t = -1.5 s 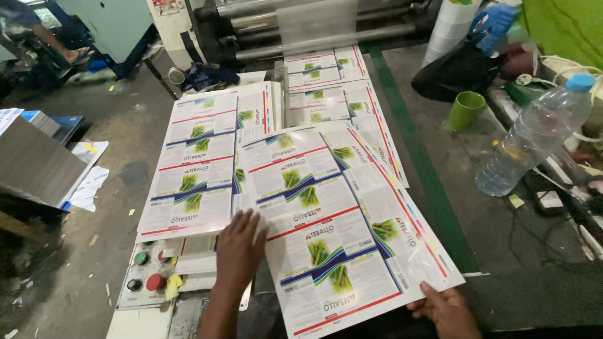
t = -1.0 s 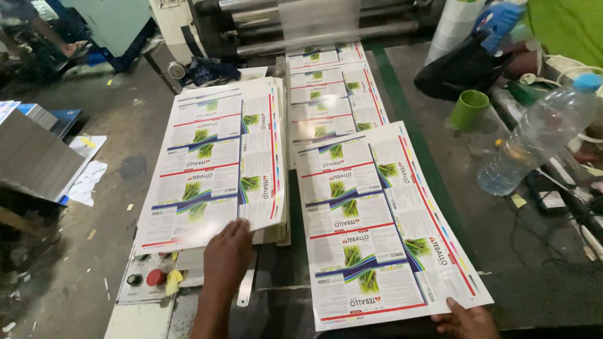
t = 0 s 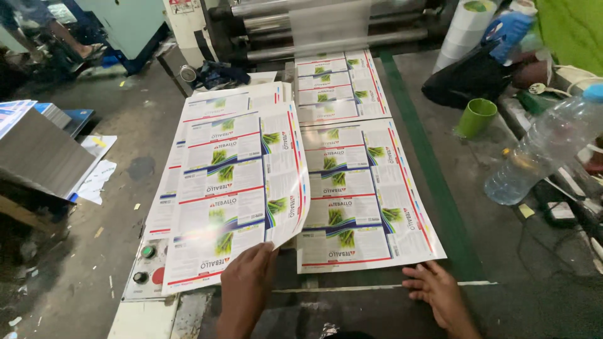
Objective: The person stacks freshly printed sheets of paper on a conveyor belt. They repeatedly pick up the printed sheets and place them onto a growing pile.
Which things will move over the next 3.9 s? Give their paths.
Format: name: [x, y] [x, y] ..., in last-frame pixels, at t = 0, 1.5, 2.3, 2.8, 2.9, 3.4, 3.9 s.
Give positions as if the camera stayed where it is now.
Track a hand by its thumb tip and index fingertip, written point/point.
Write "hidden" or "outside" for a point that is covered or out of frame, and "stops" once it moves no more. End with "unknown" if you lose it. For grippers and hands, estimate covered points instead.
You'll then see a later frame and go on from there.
printed label sheet: [363, 188] [345, 57] stops
printed label sheet: [236, 193] [376, 236] [366, 198] [364, 148] stops
printed label sheet: hidden [227, 169] [230, 174] [279, 182] [301, 179] [404, 145] [368, 222]
left hand: [272, 253]/[268, 244] [260, 242]/[251, 222] [260, 243]/[254, 226] [315, 240]/[312, 232] [337, 242]/[334, 235] [385, 269]/[379, 259] [291, 243]/[283, 227]
right hand: [418, 264]/[413, 263] [459, 304]/[461, 298] [419, 261]/[416, 253] [404, 264]/[398, 253] [392, 267]/[384, 256] [385, 265]/[373, 261] [427, 282]/[420, 277]

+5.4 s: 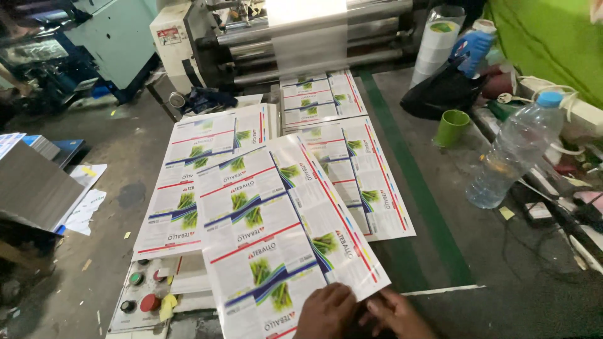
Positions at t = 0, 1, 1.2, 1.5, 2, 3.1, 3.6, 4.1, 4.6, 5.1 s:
printed label sheet: [283, 235] [380, 246] [392, 242] [387, 232] [364, 216] [320, 139] stops
printed label sheet: [188, 179] [188, 179] [229, 187] [241, 197] [230, 198] [272, 232] [343, 238] [371, 238] [336, 201] [321, 158]
printed label sheet: hidden hidden hidden hidden hidden [185, 181] [185, 181] [214, 193] [215, 206] [243, 226]
left hand: [353, 308]/[350, 298] [260, 253]/[242, 230] [249, 249]/[246, 236] [257, 251]/[255, 242] [258, 256]/[255, 247] [354, 299]/[345, 274] [249, 239]/[236, 225] [240, 251]/[238, 241] [252, 263]/[250, 252] [308, 283]/[302, 272]
right hand: [375, 304]/[368, 286] [466, 311]/[464, 297] [469, 318]/[468, 303] [454, 314]/[457, 302] [429, 285]/[426, 280] [367, 281]/[358, 275] [432, 296]/[435, 281] [456, 311]/[460, 300] [404, 255]/[400, 252] [380, 275]/[375, 265]

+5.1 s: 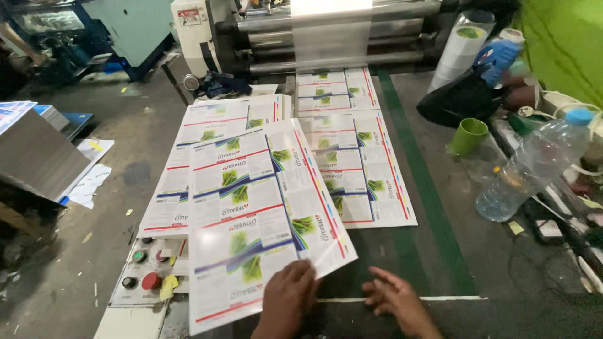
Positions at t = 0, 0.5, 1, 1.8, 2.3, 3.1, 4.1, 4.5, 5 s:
printed label sheet: [264, 217] [324, 238] [386, 240] [369, 198] [362, 180] [336, 80] stops
printed label sheet: [188, 141] [188, 141] [188, 141] [247, 177] [232, 167] [275, 181] [378, 230] [371, 208] [351, 157]
printed label sheet: hidden hidden hidden hidden hidden [209, 120] [209, 120] [226, 173] [226, 170]
left hand: [315, 280]/[310, 269] [340, 293]/[333, 265] [261, 242]/[246, 219] [256, 250]/[253, 243] [255, 254]/[251, 246] [300, 266]/[300, 252] [256, 241]/[245, 219] [245, 236]/[244, 228] [244, 239]/[242, 227]
right hand: [385, 279]/[380, 269] [404, 299]/[398, 289] [462, 320]/[461, 307] [426, 260]/[418, 261] [403, 249]/[399, 243] [350, 254]/[346, 243] [445, 302]/[444, 297] [436, 288]/[436, 284] [395, 210]/[393, 206]

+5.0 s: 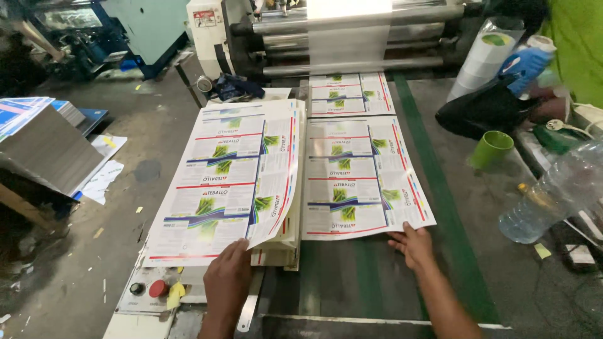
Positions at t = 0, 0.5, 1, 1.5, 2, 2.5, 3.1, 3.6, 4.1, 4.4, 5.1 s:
printed label sheet: [363, 174] [350, 149] [350, 149] [350, 149] [350, 149] [350, 149] [350, 149] hidden hidden hidden hidden
printed label sheet: [229, 184] [271, 228] [311, 255] [365, 254] [376, 242] [358, 161] [334, 85] stops
printed label sheet: hidden [192, 185] [192, 185] [192, 185] [192, 185] [215, 150] [240, 167] [296, 202] [371, 223] [362, 205] [356, 145]
printed label sheet: hidden hidden hidden hidden hidden hidden hidden [199, 155] [199, 155] [214, 155] [217, 150]
left hand: [246, 253]/[244, 241] [312, 288]/[310, 274] [345, 320]/[335, 296] [282, 279]/[279, 262] [275, 255]/[260, 227] [262, 240]/[265, 233] [300, 271]/[299, 258] [339, 295]/[334, 277] [273, 253]/[261, 228] [257, 249]/[259, 233] [253, 238]/[253, 230]
right hand: [405, 224]/[402, 219] [361, 281]/[353, 272] [387, 295]/[384, 286] [443, 316]/[444, 300] [451, 318]/[456, 309] [405, 235]/[401, 233] [374, 246]/[370, 241] [391, 295]/[391, 283] [445, 306]/[446, 296] [437, 294]/[437, 291] [406, 212]/[402, 211]

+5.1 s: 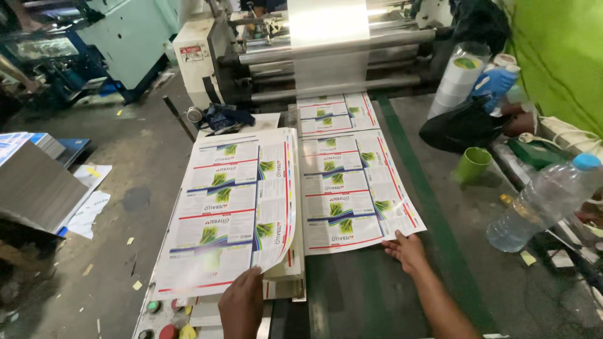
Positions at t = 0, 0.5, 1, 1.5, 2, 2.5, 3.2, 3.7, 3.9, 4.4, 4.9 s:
printed label sheet: [353, 188] [345, 166] [345, 166] [345, 166] [345, 166] [345, 166] [345, 166] hidden hidden hidden hidden
printed label sheet: [229, 209] [273, 248] [349, 258] [376, 261] [363, 222] [348, 151] stops
printed label sheet: hidden [205, 219] [205, 219] [227, 223] [231, 229] [274, 284] [358, 266] [390, 279] [382, 272] [369, 233] [345, 165]
printed label sheet: hidden hidden hidden hidden hidden [205, 231] [205, 231] [240, 229] [242, 228] [236, 234] [282, 284]
left hand: [258, 278]/[258, 269] [331, 305]/[329, 295] [301, 297]/[296, 279] [264, 285]/[261, 272] [258, 281]/[259, 274] [319, 303]/[318, 295] [284, 288]/[280, 274] [265, 287]/[262, 274] [262, 283]/[261, 275] [261, 279]/[260, 273] [343, 317]/[341, 311]
right hand: [399, 233]/[395, 232] [357, 310]/[348, 294] [417, 315]/[416, 306] [441, 328]/[448, 320] [412, 271]/[409, 268] [367, 315]/[361, 300] [430, 323]/[425, 317] outside outside/[434, 337] [410, 280]/[404, 277] [372, 324]/[366, 307]

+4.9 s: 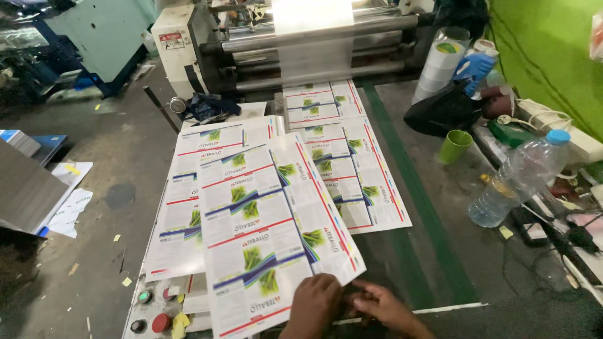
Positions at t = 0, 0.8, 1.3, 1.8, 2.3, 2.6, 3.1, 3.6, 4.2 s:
printed label sheet: [273, 231] [352, 234] [366, 247] [353, 212] [331, 130] stops
printed label sheet: [187, 193] [187, 193] [224, 195] [231, 213] [274, 247] [300, 251] [364, 242] [375, 250] [356, 217]
printed label sheet: hidden hidden hidden hidden [197, 209] [197, 209] [197, 209] [232, 204] [233, 214]
left hand: [334, 291]/[332, 285] [268, 264]/[249, 243] [252, 258]/[250, 250] [266, 264]/[263, 259] [337, 301]/[331, 295] [342, 315]/[336, 295] [269, 272]/[250, 245] [257, 268]/[248, 249] [244, 259]/[244, 252]
right hand: [361, 298]/[355, 284] [424, 296]/[420, 294] [432, 314]/[431, 310] [404, 271]/[400, 272] [364, 307]/[356, 292] [376, 295]/[369, 293] [432, 301]/[430, 296] [436, 317]/[435, 312] [407, 277]/[402, 278]

